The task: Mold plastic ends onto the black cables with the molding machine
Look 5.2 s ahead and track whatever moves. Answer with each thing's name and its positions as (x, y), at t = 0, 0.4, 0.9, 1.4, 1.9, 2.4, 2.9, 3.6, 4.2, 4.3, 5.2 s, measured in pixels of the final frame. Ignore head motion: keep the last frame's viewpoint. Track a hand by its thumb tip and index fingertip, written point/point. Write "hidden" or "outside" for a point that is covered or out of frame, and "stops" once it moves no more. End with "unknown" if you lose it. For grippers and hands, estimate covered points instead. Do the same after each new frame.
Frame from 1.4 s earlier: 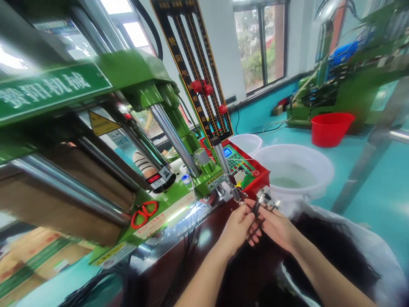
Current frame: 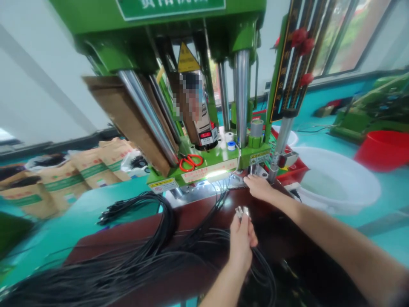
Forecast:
bunch of black cables with metal plugs: (254, 256) (260, 265) (273, 270) (274, 271) (271, 271) (272, 271) (272, 271) (268, 266) (265, 264) (264, 264) (261, 258)
slotted metal jig bar: (246, 180) (260, 203) (268, 203) (267, 205) (265, 204) (264, 206) (263, 207) (264, 207) (262, 212) stops
left hand: (247, 212)/(248, 220) (262, 216)/(257, 223) (284, 228)/(275, 232) (272, 221)/(270, 229) (277, 223)/(270, 229) (265, 218)/(263, 225) (269, 219)/(267, 230) (247, 207)/(251, 215) (259, 211)/(255, 220) (259, 211)/(254, 221) (254, 209)/(252, 224)
right hand: (253, 187)/(246, 186) (274, 217)/(268, 216) (282, 216)/(272, 211) (281, 219)/(272, 212) (282, 219)/(272, 211) (281, 222)/(271, 213) (282, 222)/(271, 214) (281, 222)/(271, 213) (280, 226)/(268, 216) (279, 228)/(268, 217) (279, 225)/(269, 218)

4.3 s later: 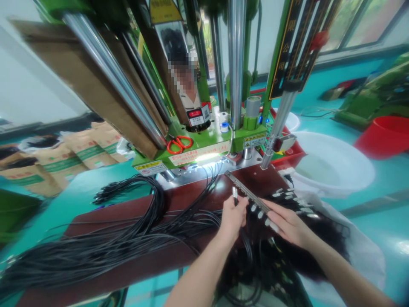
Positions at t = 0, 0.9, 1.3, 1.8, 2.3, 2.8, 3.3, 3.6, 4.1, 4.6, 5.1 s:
bunch of black cables with metal plugs: (248, 243) (246, 238) (244, 238) (244, 234) (245, 236) (256, 224) (246, 211) (244, 206) stops
slotted metal jig bar: (252, 195) (252, 195) (248, 197) (250, 198) (246, 199) (242, 186) (234, 180) stops
left hand: (249, 195)/(243, 203) (243, 192)/(240, 206) (241, 194)/(239, 209) (234, 191)/(230, 210) (234, 192)/(229, 208) (221, 194)/(220, 195) (213, 199)/(212, 204) (217, 200)/(215, 205) (210, 201)/(209, 206) (208, 198)/(206, 204) (201, 185)/(200, 187)
right hand: (267, 211)/(258, 200) (267, 208)/(259, 201) (266, 212)/(255, 203) (266, 209)/(257, 203) (265, 216)/(253, 205) (264, 190)/(258, 189) (255, 184)/(251, 184) (275, 203)/(271, 202) (278, 200)/(280, 204) (285, 199)/(289, 205) (296, 195)/(297, 199)

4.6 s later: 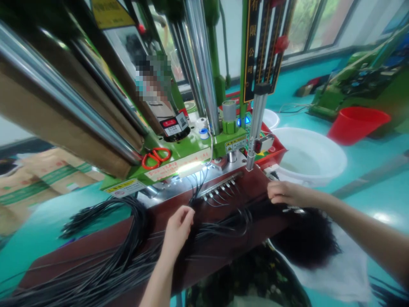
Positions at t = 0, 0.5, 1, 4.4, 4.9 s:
bunch of black cables with molded ends: (195, 191) (195, 191) (195, 191) (192, 184) (187, 180)
left hand: (195, 210)/(194, 216) (185, 197)/(185, 199) (190, 200)/(190, 203) (200, 167)/(204, 167) (197, 165)/(202, 164)
right hand: (271, 199)/(276, 204) (281, 194)/(283, 197) (283, 210)/(283, 216) unknown

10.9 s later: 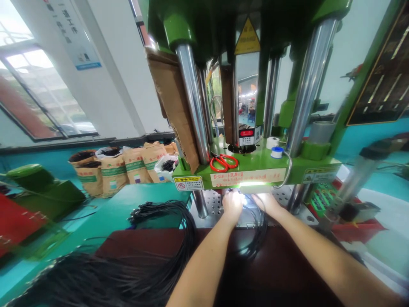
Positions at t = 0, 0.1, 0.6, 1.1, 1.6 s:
left hand: (239, 195)/(236, 195) (239, 195)/(237, 195) (247, 198)/(244, 194) (242, 195)/(243, 193) (243, 192)/(242, 188)
right hand: (253, 194)/(249, 192) (253, 194)/(248, 191) (243, 186)/(243, 184) (247, 191)/(244, 193) (251, 193)/(248, 194)

